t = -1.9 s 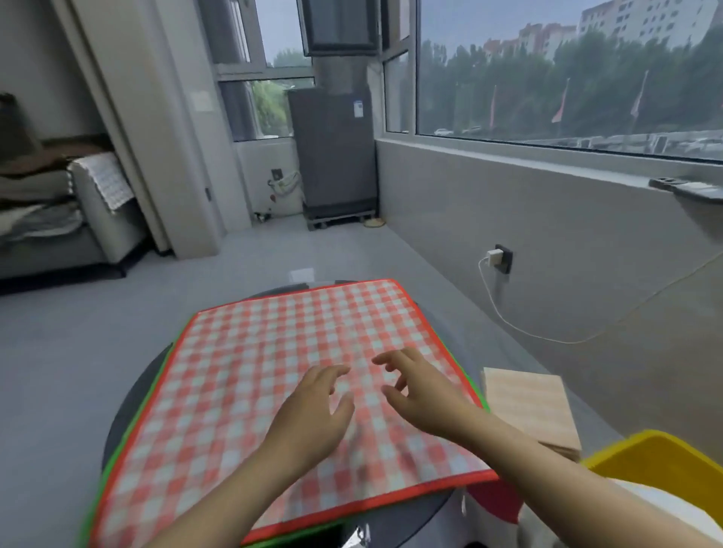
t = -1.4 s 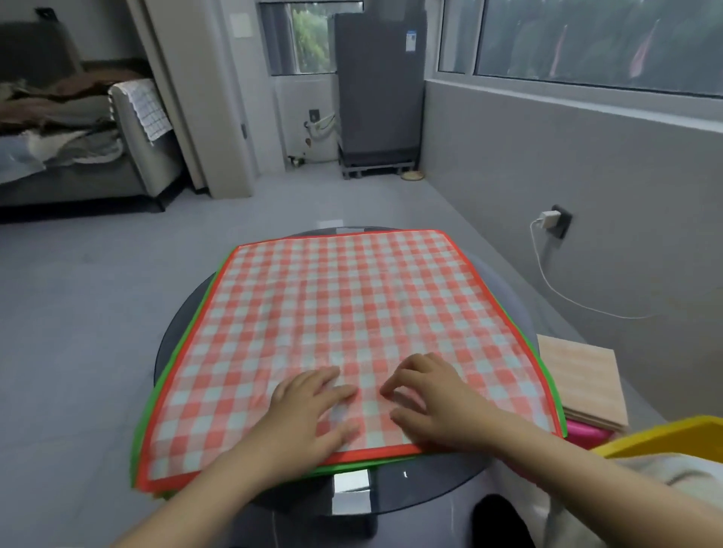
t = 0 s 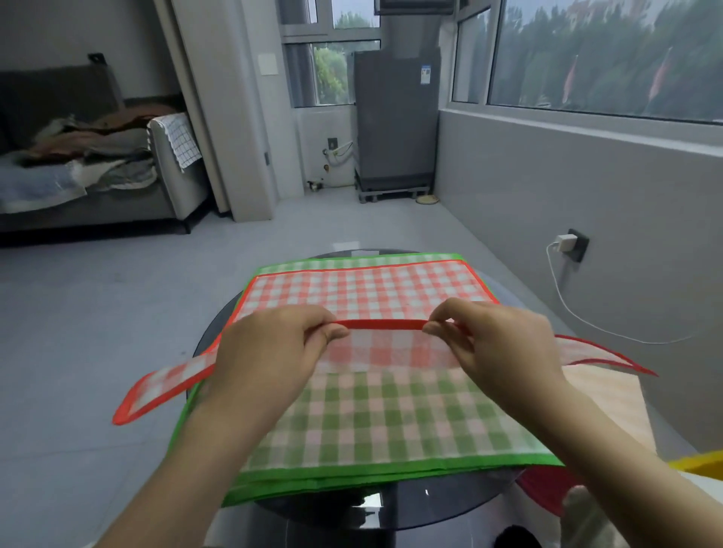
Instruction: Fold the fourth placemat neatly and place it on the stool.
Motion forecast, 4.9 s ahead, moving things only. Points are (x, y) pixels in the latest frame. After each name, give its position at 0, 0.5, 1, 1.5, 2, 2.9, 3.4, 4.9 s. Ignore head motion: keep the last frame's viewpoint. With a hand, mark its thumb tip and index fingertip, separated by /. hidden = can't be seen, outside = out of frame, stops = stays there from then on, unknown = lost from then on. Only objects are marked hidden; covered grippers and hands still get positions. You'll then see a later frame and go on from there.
red and white checkered placemat: (367, 311) (370, 341) (369, 343) (368, 337) (368, 335) (365, 334) (363, 337) (367, 360)
left hand: (346, 318)/(343, 324) (337, 287)/(324, 297) (336, 316)/(332, 318) (371, 352)/(363, 322) (368, 351)/(362, 321) (370, 352)/(363, 323) (295, 352)/(293, 324) (369, 451)/(358, 447)
right hand: (428, 324)/(439, 332) (393, 279)/(401, 281) (391, 307)/(393, 311) (389, 310)/(387, 302) (413, 342)/(407, 316) (384, 332)/(385, 306) (375, 335)/(378, 311) (399, 440)/(403, 436)

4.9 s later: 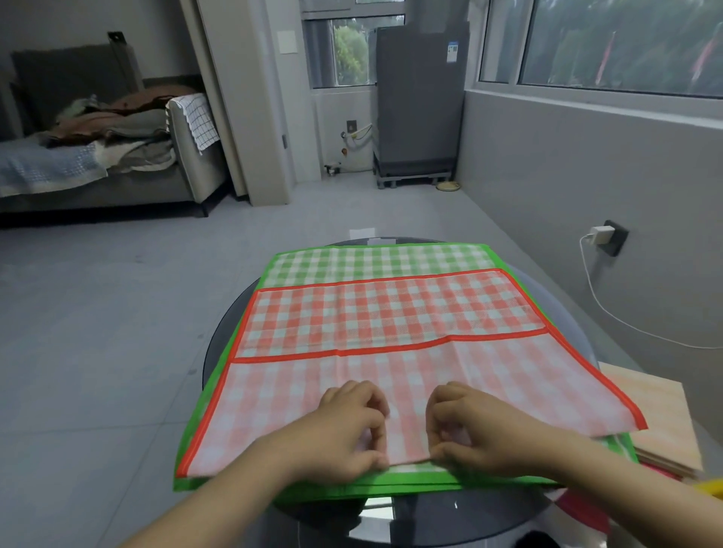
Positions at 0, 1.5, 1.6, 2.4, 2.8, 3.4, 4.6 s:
red and white checkered placemat: (390, 356) (391, 343) (393, 337) (409, 386) (402, 398) (402, 400) (401, 404)
left hand: (394, 457)/(382, 451) (346, 238)/(347, 242) (347, 228)/(346, 230) (357, 417)/(353, 418) (365, 468)/(358, 459) (387, 365)/(388, 337) (398, 366)/(395, 329)
right hand: (426, 447)/(431, 443) (435, 243)/(437, 248) (440, 235)/(443, 239) (491, 403)/(479, 396) (496, 439)/(478, 424) (425, 392)/(413, 363) (483, 334)/(488, 307)

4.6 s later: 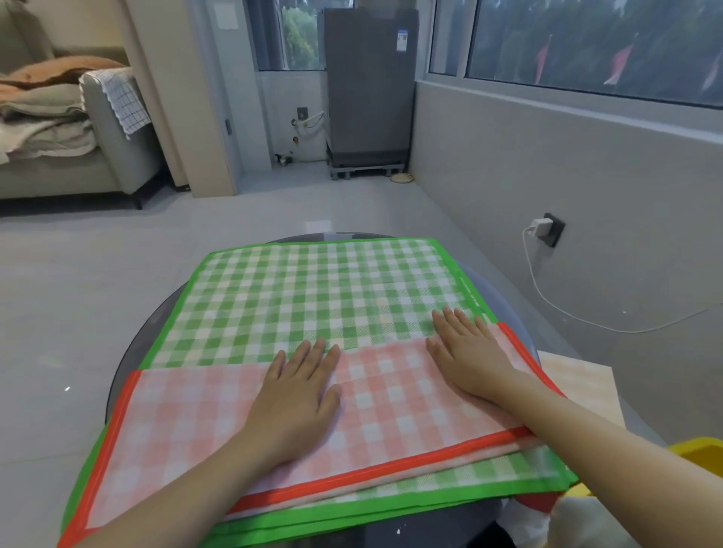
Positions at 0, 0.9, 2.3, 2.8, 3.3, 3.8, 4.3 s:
red and white checkered placemat: (345, 418) (342, 414) (395, 411) (414, 406) (418, 402) (423, 381) (428, 378)
left hand: (339, 380)/(338, 336) (208, 392)/(211, 356) (263, 276)/(258, 290) (379, 314)/(366, 319) (376, 339)/(377, 331) (374, 360)/(366, 344) (393, 365)/(393, 331)
right hand: (430, 336)/(435, 306) (321, 372)/(328, 333) (310, 372)/(310, 353) (389, 348)/(389, 370) (394, 404)/(400, 363) (424, 353)/(408, 327) (428, 353)/(415, 338)

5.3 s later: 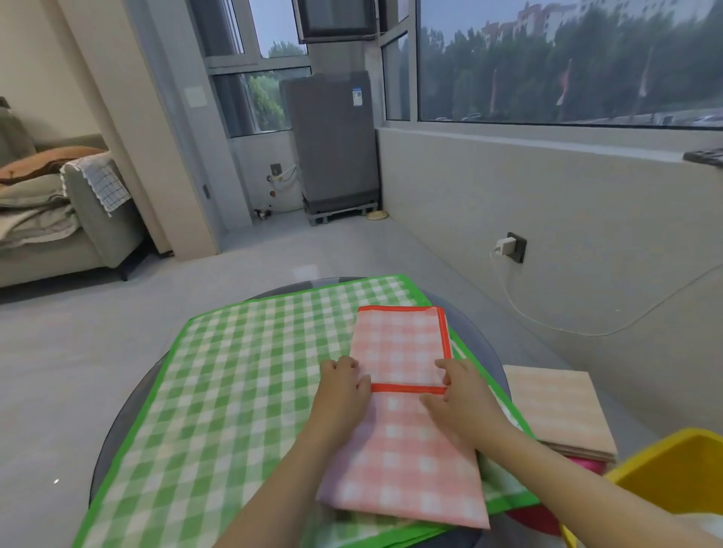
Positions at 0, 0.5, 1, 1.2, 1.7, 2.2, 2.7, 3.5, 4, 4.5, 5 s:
red and white checkered placemat: (403, 407) (405, 402) (401, 401) (406, 442) (406, 447) (408, 453) (401, 447) (486, 342) (598, 320) (573, 336) (552, 397)
left hand: (364, 372)/(358, 362) (358, 356)/(352, 371) (322, 351)/(346, 372) (324, 357)/(350, 387) (369, 396)/(370, 378) (394, 416)/(391, 375) (354, 402)/(330, 379) (421, 277)/(423, 303) (543, 312)/(532, 300) (533, 348)/(524, 328) (519, 420)/(515, 398)
right hand: (421, 392)/(432, 358) (449, 368)/(448, 378) (459, 357)/(447, 369) (455, 362)/(447, 381) (434, 402)/(441, 386) (414, 418)/(417, 369) (444, 393)/(451, 371) (550, 281)/(546, 305) (634, 326)/(634, 311) (608, 361)/(617, 341) (590, 429)/(594, 412)

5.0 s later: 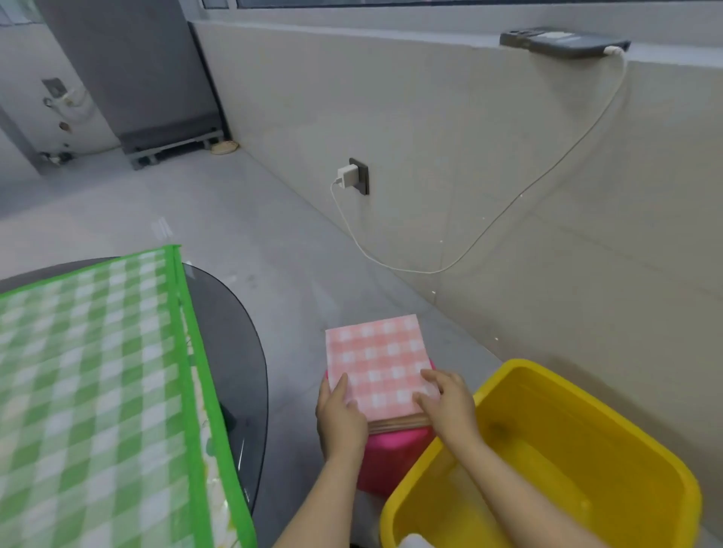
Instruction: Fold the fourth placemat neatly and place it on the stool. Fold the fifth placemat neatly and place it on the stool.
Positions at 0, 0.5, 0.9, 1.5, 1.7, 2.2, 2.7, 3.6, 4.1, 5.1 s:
red and white checkered placemat: (380, 366) (382, 370) (380, 368) (363, 386) stops
green and white checkered placemat: (96, 401) (96, 401) (96, 401) (96, 401) (96, 401) (96, 401) (96, 401) (96, 421) (77, 400) (133, 410)
left hand: (344, 404)/(343, 374) (353, 401)/(347, 377) (351, 390)/(343, 368) (208, 342)/(222, 299) outside outside outside outside unknown
right hand: (417, 395)/(422, 371) (423, 400)/(424, 377) (422, 393)/(425, 372) (272, 328)/(263, 285) (5, 453)/outside outside outside outside outside outside/(11, 441)

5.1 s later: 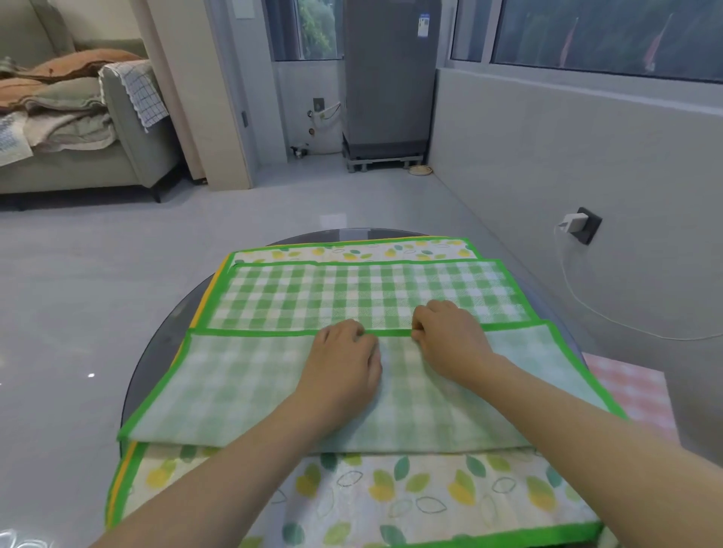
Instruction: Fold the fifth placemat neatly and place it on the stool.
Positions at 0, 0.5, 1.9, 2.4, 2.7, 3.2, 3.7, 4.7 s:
green and white checkered placemat: (378, 345) (377, 345) (364, 348) (374, 345) (367, 347) (368, 350) (364, 340) (381, 394)
left hand: (378, 341)/(377, 336) (370, 370)/(373, 330) (307, 362)/(314, 326) (254, 355)/(256, 324) (293, 299)/(299, 294) (327, 257)/(324, 255) (320, 249)/(305, 248) (302, 457)/(300, 459)
right hand: (413, 320)/(416, 322) (394, 351)/(388, 328) (390, 361)/(387, 325) (382, 359)/(384, 324) (391, 306)/(385, 290) (404, 258)/(404, 253) (406, 231)/(405, 234) (448, 446)/(458, 450)

